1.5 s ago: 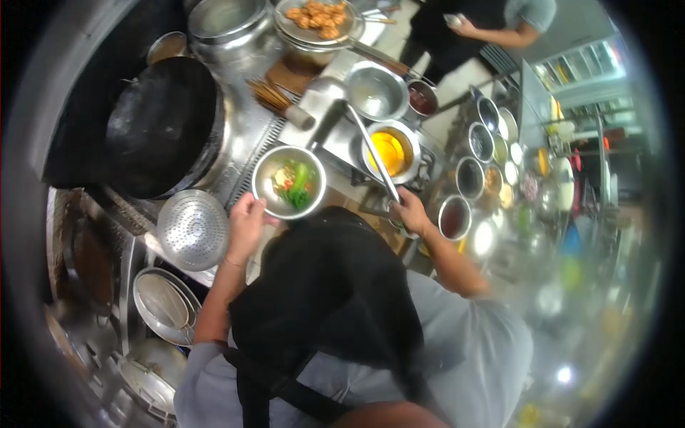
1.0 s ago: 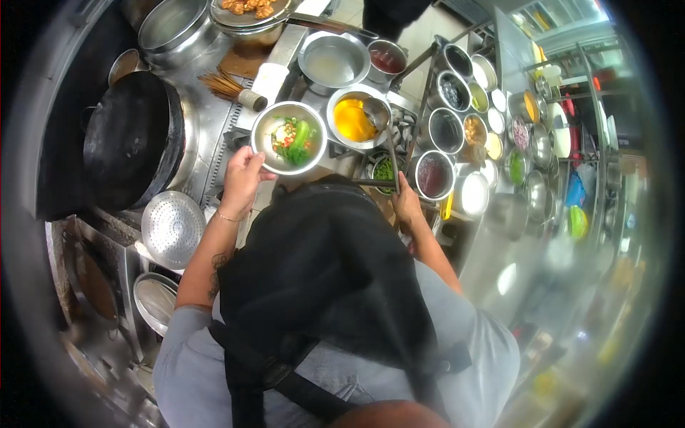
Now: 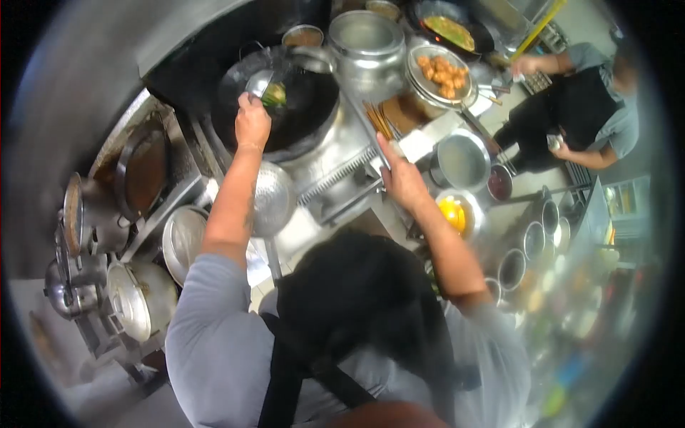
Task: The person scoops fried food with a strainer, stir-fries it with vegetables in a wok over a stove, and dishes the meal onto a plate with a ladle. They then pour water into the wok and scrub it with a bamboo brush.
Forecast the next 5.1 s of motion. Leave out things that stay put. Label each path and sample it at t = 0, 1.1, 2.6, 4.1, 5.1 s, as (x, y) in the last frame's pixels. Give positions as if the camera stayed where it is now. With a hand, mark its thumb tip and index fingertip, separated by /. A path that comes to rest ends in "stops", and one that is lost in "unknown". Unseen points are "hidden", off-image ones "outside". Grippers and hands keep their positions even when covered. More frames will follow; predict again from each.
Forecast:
small steel bowl: (263, 88) (219, 91) hidden hidden outside
long-handled steel ladle: (345, 91) (316, 106) (324, 116) stops
wire mesh strainer: (440, 73) (440, 73) (440, 73) (358, 22) (442, 71)
left hand: (257, 106)/(254, 101) (215, 109)/(212, 107) (394, 289)/(397, 280) (281, 245)/(274, 234) (480, 282)/(503, 271)
right hand: (387, 170)/(383, 133) (366, 153)/(346, 128) (507, 230)/(521, 211) (402, 119)/(406, 109) (451, 313)/(467, 304)

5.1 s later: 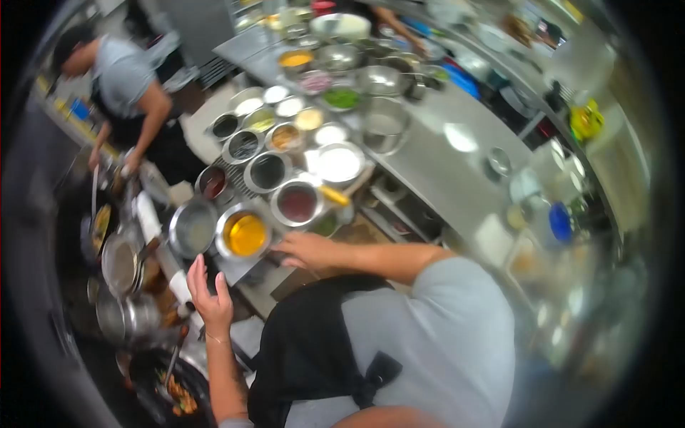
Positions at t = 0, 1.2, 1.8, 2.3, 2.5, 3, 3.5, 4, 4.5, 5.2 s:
long-handled steel ladle: (172, 366) (172, 366) (169, 376) (180, 386) (175, 382) (173, 376) (169, 375) (167, 384) (164, 383) (194, 253)
black wok: (171, 391) (171, 391) (171, 391) (177, 401) (178, 396) (181, 401) (180, 401) (184, 397) (185, 397) (174, 394)
dark cloth: hidden (352, 252) (205, 398) (194, 400) (194, 395) (197, 396) (200, 397) (211, 400) (217, 402) (218, 364)
golden fried food pieces: (180, 396) (180, 396) (180, 396) (176, 405) (180, 400) (176, 401) (172, 402) (158, 402) (154, 403) (175, 393)
left hand: (219, 276)/(201, 256) (345, 247)/(353, 244) (199, 409)/(202, 399) (190, 403)/(191, 400) (192, 400)/(195, 399) (196, 402)/(195, 401) (198, 406)/(197, 405) (205, 403)/(205, 399) (212, 400)/(212, 397) (203, 363)/(216, 359)
right hand: (288, 265)/(276, 249) (381, 251)/(369, 245) (187, 354)/(170, 350) (187, 354)/(173, 361) (179, 350)/(166, 363) (166, 334)/(159, 352) (163, 337)/(154, 352) (175, 350)/(163, 362) (184, 357)/(168, 369) (263, 269)/(243, 254)

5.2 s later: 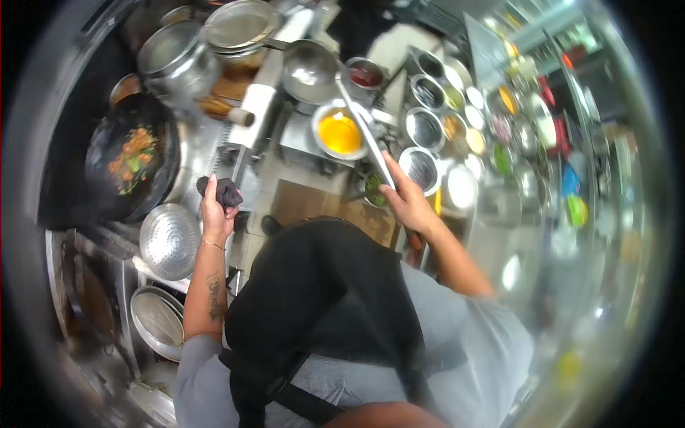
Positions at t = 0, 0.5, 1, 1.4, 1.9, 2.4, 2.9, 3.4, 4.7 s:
long-handled steel ladle: (348, 105) (461, 197) (418, 164) (184, 3) (140, 182) (133, 152) (145, 143) (145, 141) (137, 114)
black wok: (132, 156) (132, 156) (132, 156) (132, 156) (131, 163) (135, 176) (133, 167) (130, 162) (128, 171)
dark cloth: (223, 192) (369, 217) (313, 218) (184, 209) (156, 179) (166, 211) (160, 188) (158, 185) (152, 200)
golden fried food pieces: (134, 158) (134, 158) (134, 158) (134, 158) (132, 154) (110, 155) (126, 153) (131, 160) (118, 165)
left hand: (211, 175)/(227, 185) (376, 203)/(374, 214) (312, 201)/(316, 212) (163, 207)/(182, 204) (149, 182)/(154, 181) (157, 201)/(161, 197) (154, 190)/(156, 188) (150, 186)/(156, 186) (142, 202)/(147, 203)
right hand: (383, 189)/(384, 160) (458, 264)/(467, 239) (445, 242)/(441, 211) (297, 96)/(295, 39) (223, 170)/(189, 160) (203, 117)/(171, 117) (214, 106)/(183, 111) (208, 116)/(181, 120) (206, 94)/(190, 82)

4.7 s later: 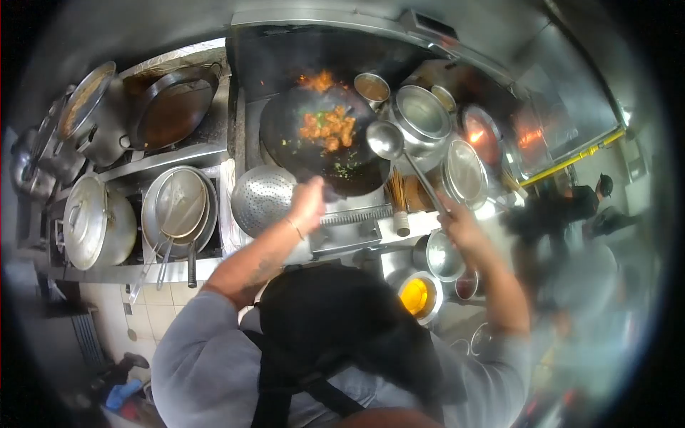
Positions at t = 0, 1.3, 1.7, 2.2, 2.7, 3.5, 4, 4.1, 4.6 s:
long-handled steel ladle: (409, 160) outside outside outside (412, 381) (369, 367) (340, 410) outside outside
black wok: (325, 139) (423, 357) (422, 380) (398, 343) (397, 331) (383, 313) (353, 330) (362, 324) (423, 346)
dark cloth: (326, 193) (353, 395) (357, 424) (321, 387) (344, 358) (309, 342) (293, 347) (295, 343) (353, 391)
golden fried food pieces: (327, 126) (411, 389) (407, 411) (389, 382) (398, 358) (410, 300) (371, 378) (383, 419) outside
left hand: (320, 181)/(321, 188) (368, 389)/(363, 394) (372, 419)/(361, 427) (335, 381)/(326, 386) (345, 356)/(338, 364) (318, 336)/(326, 333) (304, 341)/(299, 345) (308, 336)/(302, 341) (367, 387)/(360, 392)
right hand: (442, 220)/(441, 195) outside outside outside (335, 412)/(365, 410) (346, 392)/(361, 380) outside/(320, 426) outside outside

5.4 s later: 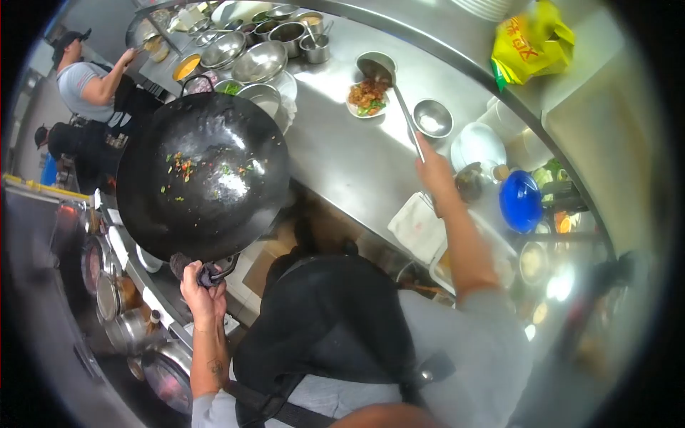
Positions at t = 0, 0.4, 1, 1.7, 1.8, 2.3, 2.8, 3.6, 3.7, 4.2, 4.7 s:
long-handled steel ladle: (399, 100) (402, 106) (307, 75) (337, 68) (349, 116) (358, 121) (359, 59) (384, 102) (383, 95) (151, 150) (140, 295)
black wok: (203, 177) (241, 123) (269, 64) (277, 55) (269, 53) (267, 51) (276, 49) (280, 39) (277, 41) (141, 235) (160, 388)
dark cloth: (195, 271) (210, 207) (246, 112) (252, 95) (250, 94) (262, 96) (260, 89) (277, 69) (268, 76) (147, 313) (167, 397)
left hand: (190, 260)/(200, 260) (209, 198)/(214, 202) (250, 108)/(254, 113) (256, 92)/(257, 100) (254, 89)/(255, 96) (265, 87)/(266, 92) (268, 89)/(269, 94) (282, 72)/(280, 74) (275, 76)/(275, 77) (140, 307)/(148, 307) (163, 396)/(165, 395)
right hand: (420, 161)/(421, 133) (410, 165)/(418, 140) (337, 142)/(337, 109) (364, 132)/(364, 99) (381, 183)/(377, 152) (388, 191)/(386, 160) (381, 116)/(380, 85) (422, 175)/(420, 143) (428, 173)/(424, 138) (228, 203)/(219, 189) (175, 293)/(178, 292)

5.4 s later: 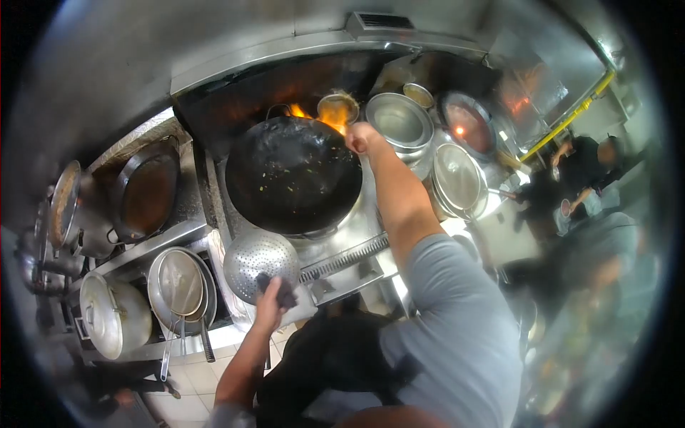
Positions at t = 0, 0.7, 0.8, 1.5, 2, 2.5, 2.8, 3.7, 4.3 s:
long-handled steel ladle: (347, 113) (444, 115) (437, 120) (405, 168) (424, 143) (396, 126) (364, 99) (360, 102) (401, 155)
dark cloth: (278, 290) (247, 328) (251, 324) (333, 247) (326, 242) (286, 297) (260, 313) (242, 326) (234, 314)
left hand: (275, 277)/(283, 282) (240, 316)/(245, 314) (248, 313)/(250, 310) (341, 256)/(333, 237) (329, 246)/(324, 235) (298, 297)/(288, 278) (269, 312)/(259, 300) (248, 321)/(239, 311) (243, 310)/(237, 302)
right hand: (347, 140)/(345, 143) (452, 168)/(454, 141) (437, 170)/(442, 148) (434, 194)/(431, 191) (435, 189)/(436, 166) (400, 130)/(404, 132) (366, 122)/(368, 125) (363, 128)/(364, 126) (415, 168)/(418, 170)

